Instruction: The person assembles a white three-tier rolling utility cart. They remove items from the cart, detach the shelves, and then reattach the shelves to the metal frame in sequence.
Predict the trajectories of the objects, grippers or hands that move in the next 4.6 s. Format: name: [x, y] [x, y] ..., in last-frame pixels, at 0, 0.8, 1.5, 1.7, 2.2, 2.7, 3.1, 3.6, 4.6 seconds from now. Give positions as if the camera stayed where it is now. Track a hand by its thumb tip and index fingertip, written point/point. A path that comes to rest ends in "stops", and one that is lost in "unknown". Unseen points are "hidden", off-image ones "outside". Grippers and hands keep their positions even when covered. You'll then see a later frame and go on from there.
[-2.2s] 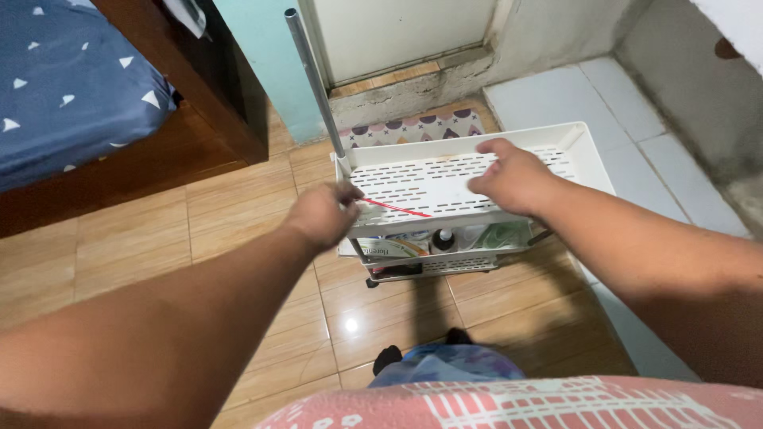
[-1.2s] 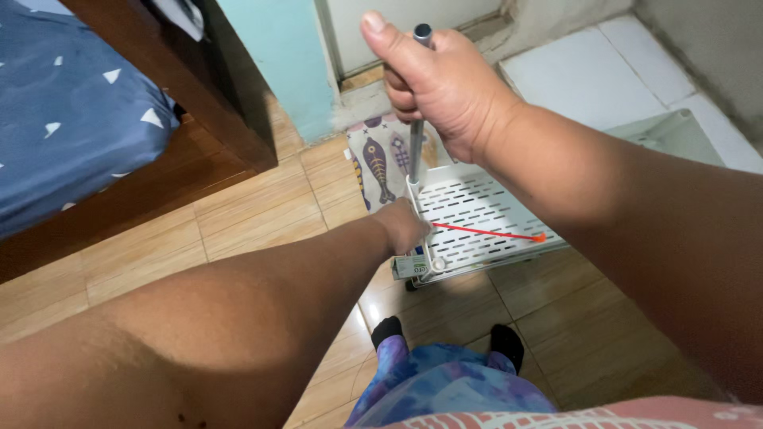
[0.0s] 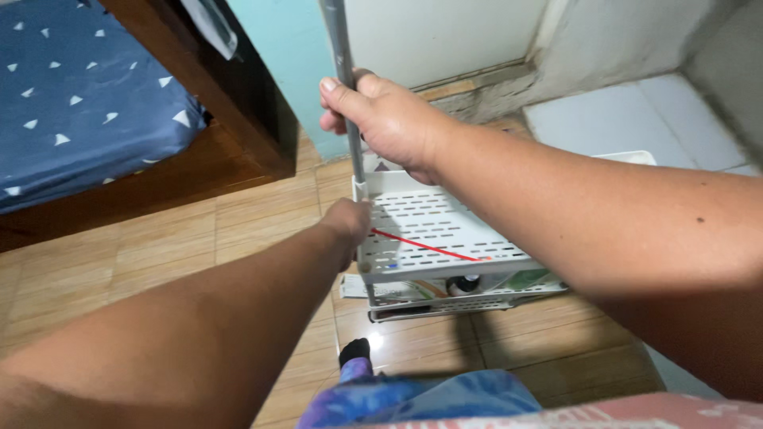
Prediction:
white three-tier rolling cart: [471, 238] [526, 243] [518, 254] [519, 261] [515, 266] [553, 252] [499, 234] [563, 227] [519, 201]
grey metal pole: [346, 83] [456, 23] [438, 60] [425, 67] [404, 101] [398, 103] [398, 103] [398, 103] [472, 96]
left hand: [368, 199]/[373, 220] [426, 187]/[415, 191] [420, 198]/[410, 192] [417, 201]/[406, 198] [402, 241]/[400, 231] [422, 245]/[426, 240] [417, 209]/[416, 195] [531, 151]/[529, 119] [548, 182]/[560, 195]
right hand: [327, 84]/[329, 108] [410, 0]/[454, 65] [397, 66]/[416, 112] [387, 87]/[401, 130] [381, 117]/[379, 137] [395, 181]/[429, 146] [484, 245]/[493, 244] [559, 260]/[582, 259] [471, 258]/[500, 289]

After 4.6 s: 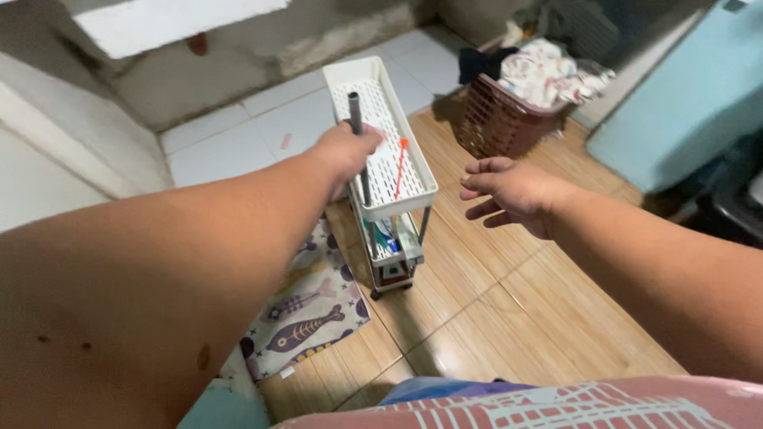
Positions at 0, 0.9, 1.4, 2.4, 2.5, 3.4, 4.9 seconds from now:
white three-tier rolling cart: [384, 167] [472, 210] [497, 197] [488, 155] [491, 152] [473, 162] [483, 151]
grey metal pole: [360, 145] [577, 152] [638, 153] [665, 160] [669, 158] [663, 145] [689, 115]
left hand: [385, 136]/[381, 138] [602, 99]/[582, 124] [624, 179]/[612, 152] [527, 208]/[558, 199] [530, 199]/[558, 204] [530, 193]/[555, 202] [536, 193]/[565, 175]
right hand: [465, 180]/[466, 173] [669, 277]/[660, 277] [596, 190]/[624, 173] [654, 129]/[633, 157] [654, 129]/[629, 159] [604, 144]/[597, 174] [643, 107]/[637, 146]

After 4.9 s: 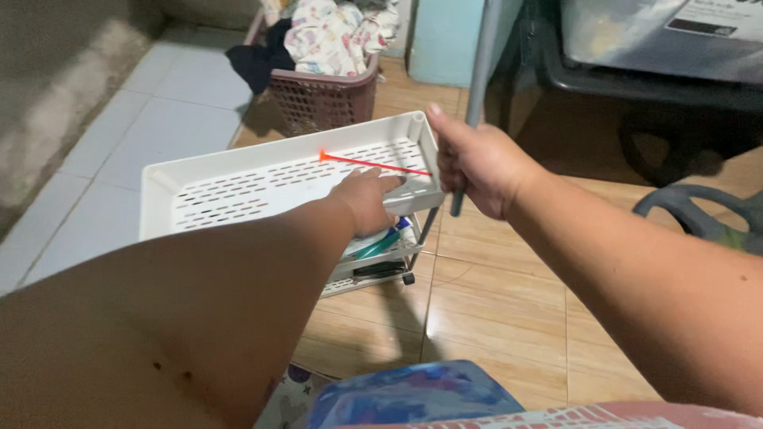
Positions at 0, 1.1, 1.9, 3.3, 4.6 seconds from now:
white three-tier rolling cart: [304, 191] [334, 248] [334, 248] [334, 248] [357, 228]
grey metal pole: [476, 101] outside outside outside hidden
left hand: [391, 227]/[400, 187] outside/[28, 36] outside outside [212, 237]/[230, 241]
right hand: [431, 112]/[454, 153] outside outside outside [228, 264]/[249, 258]

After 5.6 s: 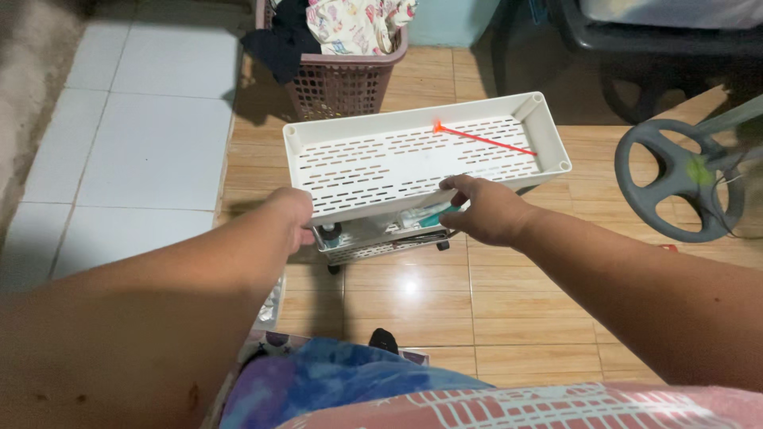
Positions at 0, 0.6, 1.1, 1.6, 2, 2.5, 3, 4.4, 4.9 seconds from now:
white three-tier rolling cart: [417, 167] [448, 135] [468, 113] [452, 138] [468, 166] [461, 179] stops
left hand: [310, 195]/[321, 196] [367, 142]/[365, 154] [376, 122]/[372, 134] [381, 112]/[376, 129] [401, 141]/[390, 155] [397, 140]/[397, 130] [402, 144]/[400, 135] [406, 140]/[407, 138] [429, 154]/[420, 147]
right hand: [444, 223]/[445, 187] [483, 186]/[492, 139] [496, 170]/[501, 120] [453, 154]/[466, 129] [428, 155]/[441, 127] [405, 146]/[407, 121] [407, 155]/[408, 131] [393, 138]/[395, 135] [413, 134]/[416, 129]

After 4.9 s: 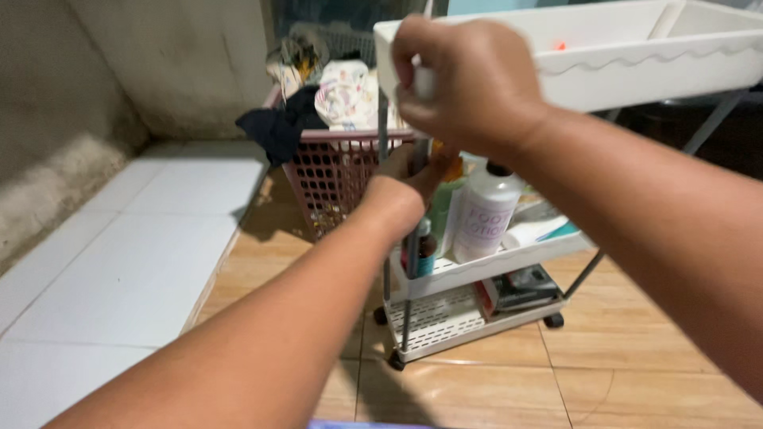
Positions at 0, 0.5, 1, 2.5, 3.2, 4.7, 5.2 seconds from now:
white three-tier rolling cart: [519, 191] [514, 198] [506, 213] [474, 257] [476, 253] [449, 271] [449, 271]
white foot lotion bottle: [484, 214] [484, 214] [484, 214] [462, 305] [462, 355] [469, 380] [469, 380]
small brown bottle with teal and pink label: [421, 251] [421, 251] [421, 251] [421, 251] hidden [432, 383] [431, 388]
green spray bottle with orange nozzle: [445, 203] [445, 203] [445, 203] [445, 203] [445, 203] [471, 239] [562, 313]
left hand: [450, 161]/[437, 166] [473, 166]/[460, 205] [429, 117]/[426, 157] [396, 245]/[341, 212] [409, 254]/[418, 223] [426, 376]/[437, 379] [422, 384]/[440, 369]
right hand: [407, 89]/[409, 72] [533, 101]/[578, 57] [478, 173]/[507, 109] [448, 262]/[444, 252] [461, 343]/[464, 317] [494, 189]/[498, 188] [550, 251]/[550, 237]

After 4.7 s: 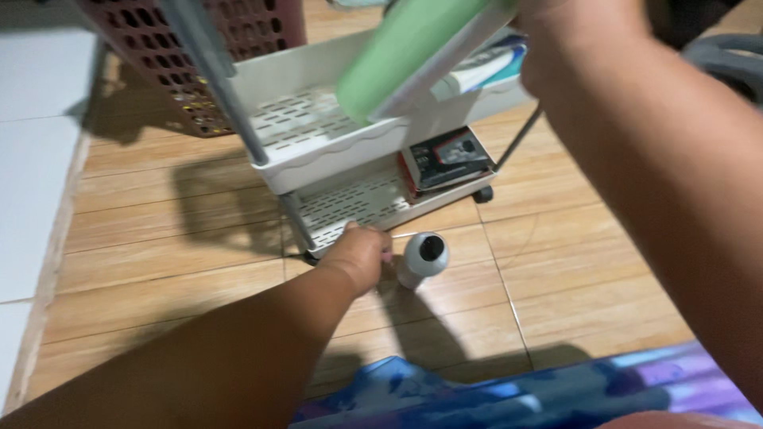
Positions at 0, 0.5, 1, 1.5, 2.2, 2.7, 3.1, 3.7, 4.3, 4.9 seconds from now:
white three-tier rolling cart: [381, 125] [381, 125] [381, 125] [381, 125] [403, 116] [397, 104] [409, 119] [403, 125] [412, 105] [408, 102]
small brown bottle with teal and pink label: [379, 265] [378, 269] [414, 312] stops
green spray bottle with orange nozzle: [423, 54] [541, 160] [496, 259] [472, 258] [455, 255] stops
brown bottle with red and white label: [415, 53] [415, 53] [415, 53] [415, 53] [415, 53] [404, 35] [544, 142] [496, 246] stops
white and blue toothpaste tube: [483, 69] [483, 69] [483, 69] [483, 69] [483, 69] [483, 69] [483, 69] [483, 69] [483, 69] [455, 83]
left hand: [374, 258]/[385, 259] [370, 266]/[388, 250] [342, 286]/[361, 267] [387, 342]/[408, 308] [383, 123]/[374, 102] [369, 127]/[368, 119] [366, 130]/[361, 128] [370, 132]/[366, 127] [375, 125]/[369, 124] [378, 125]/[374, 127]
right hand: outside [521, 92]/[522, 73] [495, 240]/[495, 219] [481, 251]/[481, 233] [442, 85]/[457, 49] outside [544, 116]/[564, 100] [502, 241]/[502, 237] [518, 67]/[531, 68] [479, 95]/[479, 77]

